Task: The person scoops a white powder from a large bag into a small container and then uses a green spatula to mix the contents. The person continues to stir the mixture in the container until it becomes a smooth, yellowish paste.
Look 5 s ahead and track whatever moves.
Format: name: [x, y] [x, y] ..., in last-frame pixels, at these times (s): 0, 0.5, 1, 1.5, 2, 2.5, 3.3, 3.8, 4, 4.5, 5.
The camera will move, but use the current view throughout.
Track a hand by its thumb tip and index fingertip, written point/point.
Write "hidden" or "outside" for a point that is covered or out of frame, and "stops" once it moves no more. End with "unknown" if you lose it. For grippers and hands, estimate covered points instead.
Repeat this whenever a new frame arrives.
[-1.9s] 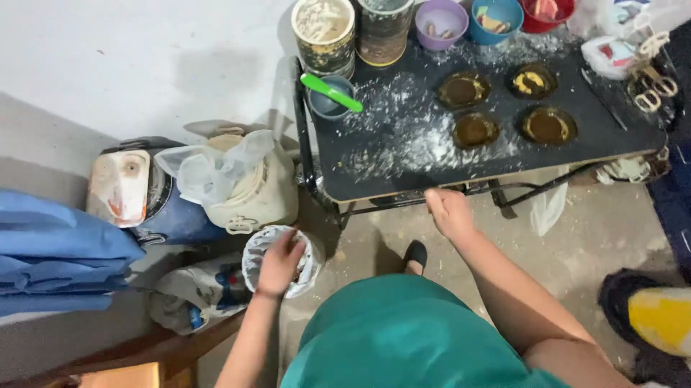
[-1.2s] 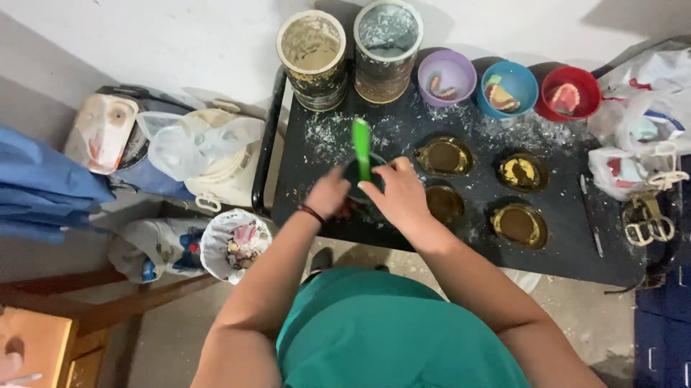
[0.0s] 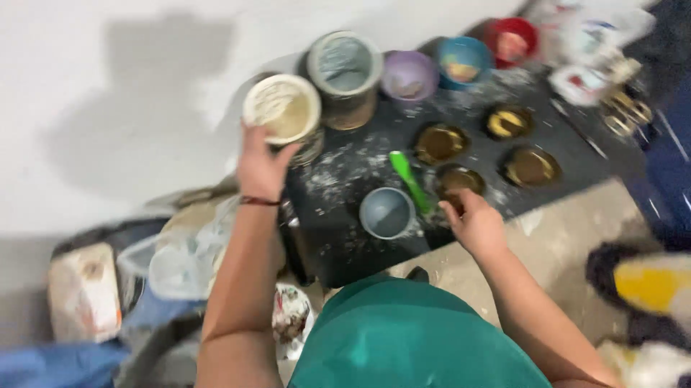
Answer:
white-rimmed canister of cream powder: [285, 116] [382, 123] outside outside outside outside outside outside outside outside outside
clear plastic scoop cup: hidden hidden hidden hidden hidden hidden hidden hidden [690, 289] outside outside
left hand: [300, 144]/[273, 129] [399, 173]/[390, 155] outside outside outside outside outside outside outside outside outside
right hand: [441, 204]/[452, 195] [607, 331]/[611, 325] outside outside outside [672, 280]/[688, 279] outside [666, 282]/[670, 286] outside outside outside

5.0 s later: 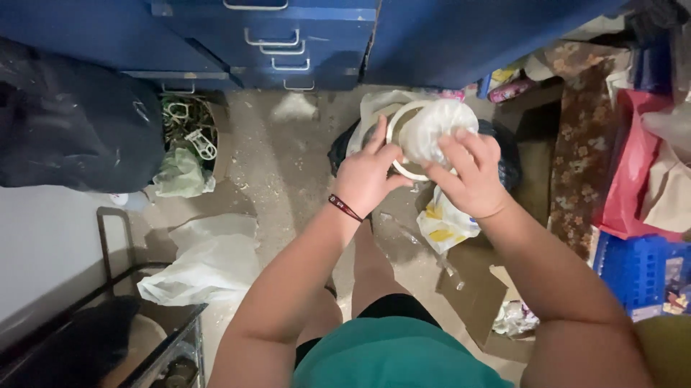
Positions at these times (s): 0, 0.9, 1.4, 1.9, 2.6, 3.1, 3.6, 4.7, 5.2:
white-rimmed canister of cream powder: [410, 140] [344, 200] [341, 199] [338, 197] [345, 142] [401, 139] [410, 147] [262, 313] outside
clear plastic scoop cup: [438, 130] [409, 136] hidden hidden [413, 135] [429, 121] [474, 108] hidden hidden
left hand: [410, 182]/[395, 159] [338, 230]/[325, 220] [323, 220]/[322, 219] [323, 218]/[317, 214] [340, 174]/[327, 161] [405, 185]/[386, 159] [397, 196]/[377, 178] [281, 353]/[253, 357] outside
right hand: [427, 164]/[425, 165] [413, 153]/[424, 123] [408, 143]/[407, 127] [381, 175]/[385, 166] [422, 141]/[434, 118] [425, 155]/[432, 155] [455, 157]/[485, 164] [410, 140]/[411, 137] [303, 227]/[305, 206]

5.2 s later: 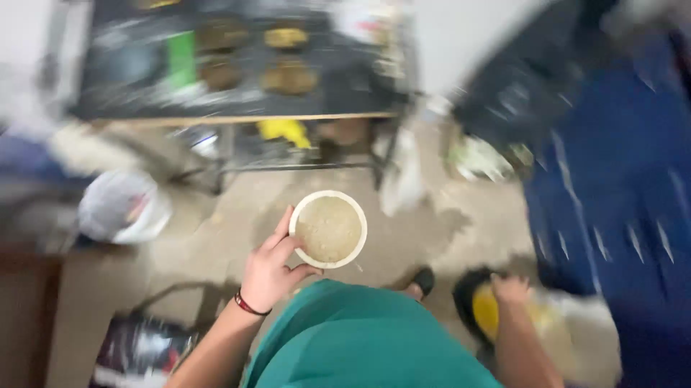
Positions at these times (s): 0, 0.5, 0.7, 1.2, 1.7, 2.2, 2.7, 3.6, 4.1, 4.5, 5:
green spatula: [181, 59] [181, 59] [181, 59] [168, 33] [153, 92] [178, 81] [87, 28] [130, 62] [157, 57] [135, 73] [114, 63]
white-rimmed canister of cream powder: [328, 228] [95, 261] [61, 215] [40, 92] [48, 50] [78, 49] [74, 46] [77, 53] [78, 50] [77, 49] [86, 59]
left hand: [321, 269]/[304, 250] [119, 291]/[87, 293] [82, 245]/[48, 245] [56, 122]/[22, 116] [40, 80]/[20, 62] [68, 76]/[51, 57] [64, 74]/[50, 49] [81, 85]/[62, 60] [81, 83]/[64, 58] [78, 80]/[60, 57] [94, 93]/[76, 69]
right hand: [491, 275]/[501, 274] [288, 154]/[287, 149] [196, 98]/[198, 89] [186, 61]/[198, 50] [168, 111]/[165, 95] [186, 112]/[193, 94] [115, 46]/[116, 38] [160, 60]/[159, 59] [188, 56]/[189, 56] [156, 91]/[155, 85] [142, 67]/[139, 63]

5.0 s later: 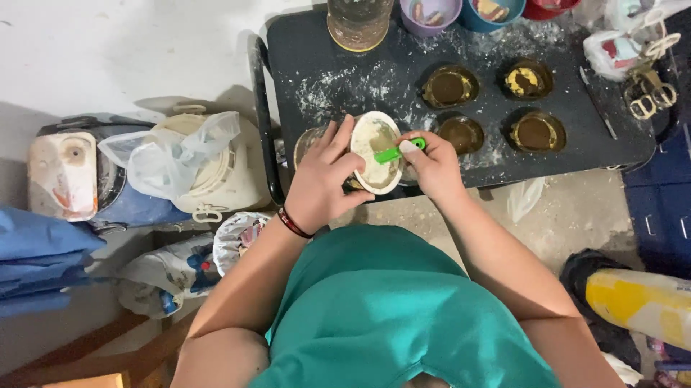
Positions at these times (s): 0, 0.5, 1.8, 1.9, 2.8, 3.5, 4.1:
green spatula: [393, 152] [402, 151] [435, 143] [400, 143] [423, 144] [432, 165] [391, 153]
left hand: [372, 194]/[358, 171] [368, 191]/[353, 169] [365, 192]/[350, 167] [367, 193]/[353, 169] [367, 191]/[351, 166] [359, 181]/[342, 159] [369, 193]/[355, 170]
right hand: [407, 146]/[401, 141] [425, 138]/[419, 136] [451, 146]/[448, 137] [420, 150]/[416, 139] [454, 133]/[447, 130] [448, 173]/[439, 164] [398, 155]/[394, 145]

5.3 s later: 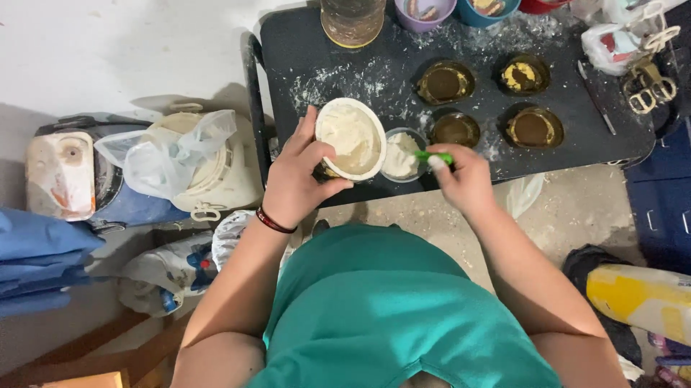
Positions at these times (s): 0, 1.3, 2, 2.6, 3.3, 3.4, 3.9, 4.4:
green spatula: [428, 156] [399, 145] [434, 149] [422, 162] [417, 157] stops
small blue-gray mixing cup: [403, 155] [403, 155] [403, 155] [403, 155] [403, 155] [403, 155] [397, 149] [396, 136]
white-rimmed canister of cream powder: [344, 141] [351, 150] [332, 141] [278, 47] [274, 16] stops
purple bowl with dental mold: [424, 10] [424, 10] [424, 10] [424, 10] [424, 10] [424, 10] [426, 7] [460, 99]
left hand: [350, 179]/[331, 157] [360, 192]/[345, 170] [331, 182]/[312, 158] [286, 78]/[259, 66] [359, 154]/[350, 131] [373, 165]/[366, 146] [373, 152]/[376, 135] [372, 130]/[370, 118]
right hand: [436, 160]/[433, 154] [420, 135]/[416, 132] [448, 154]/[445, 143] [470, 165]/[466, 149] [466, 65]/[472, 53] [451, 47]/[453, 23] [435, 39]/[445, 32] [469, 136]/[483, 123]

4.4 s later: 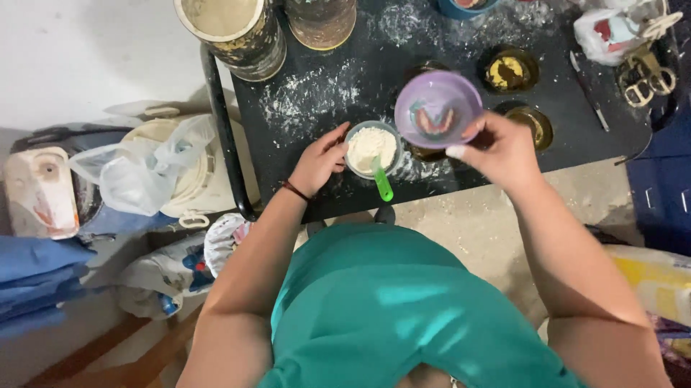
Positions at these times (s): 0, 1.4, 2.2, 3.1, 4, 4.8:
green spatula: [381, 180] [381, 180] [381, 180] [381, 180] [408, 160] [391, 151]
purple bowl with dental mold: [437, 110] [438, 145] [446, 121] [401, 15] stops
left hand: [347, 143]/[346, 127] [347, 149]/[347, 134] [333, 159]/[333, 142] [333, 184]/[326, 160] [381, 190]/[373, 122] [382, 179]/[373, 131]
right hand: [448, 149]/[462, 136] [451, 180]/[464, 170] [460, 154]/[474, 146] [426, 60]/[441, 40] [407, 166]/[403, 155] [385, 155]/[381, 148]

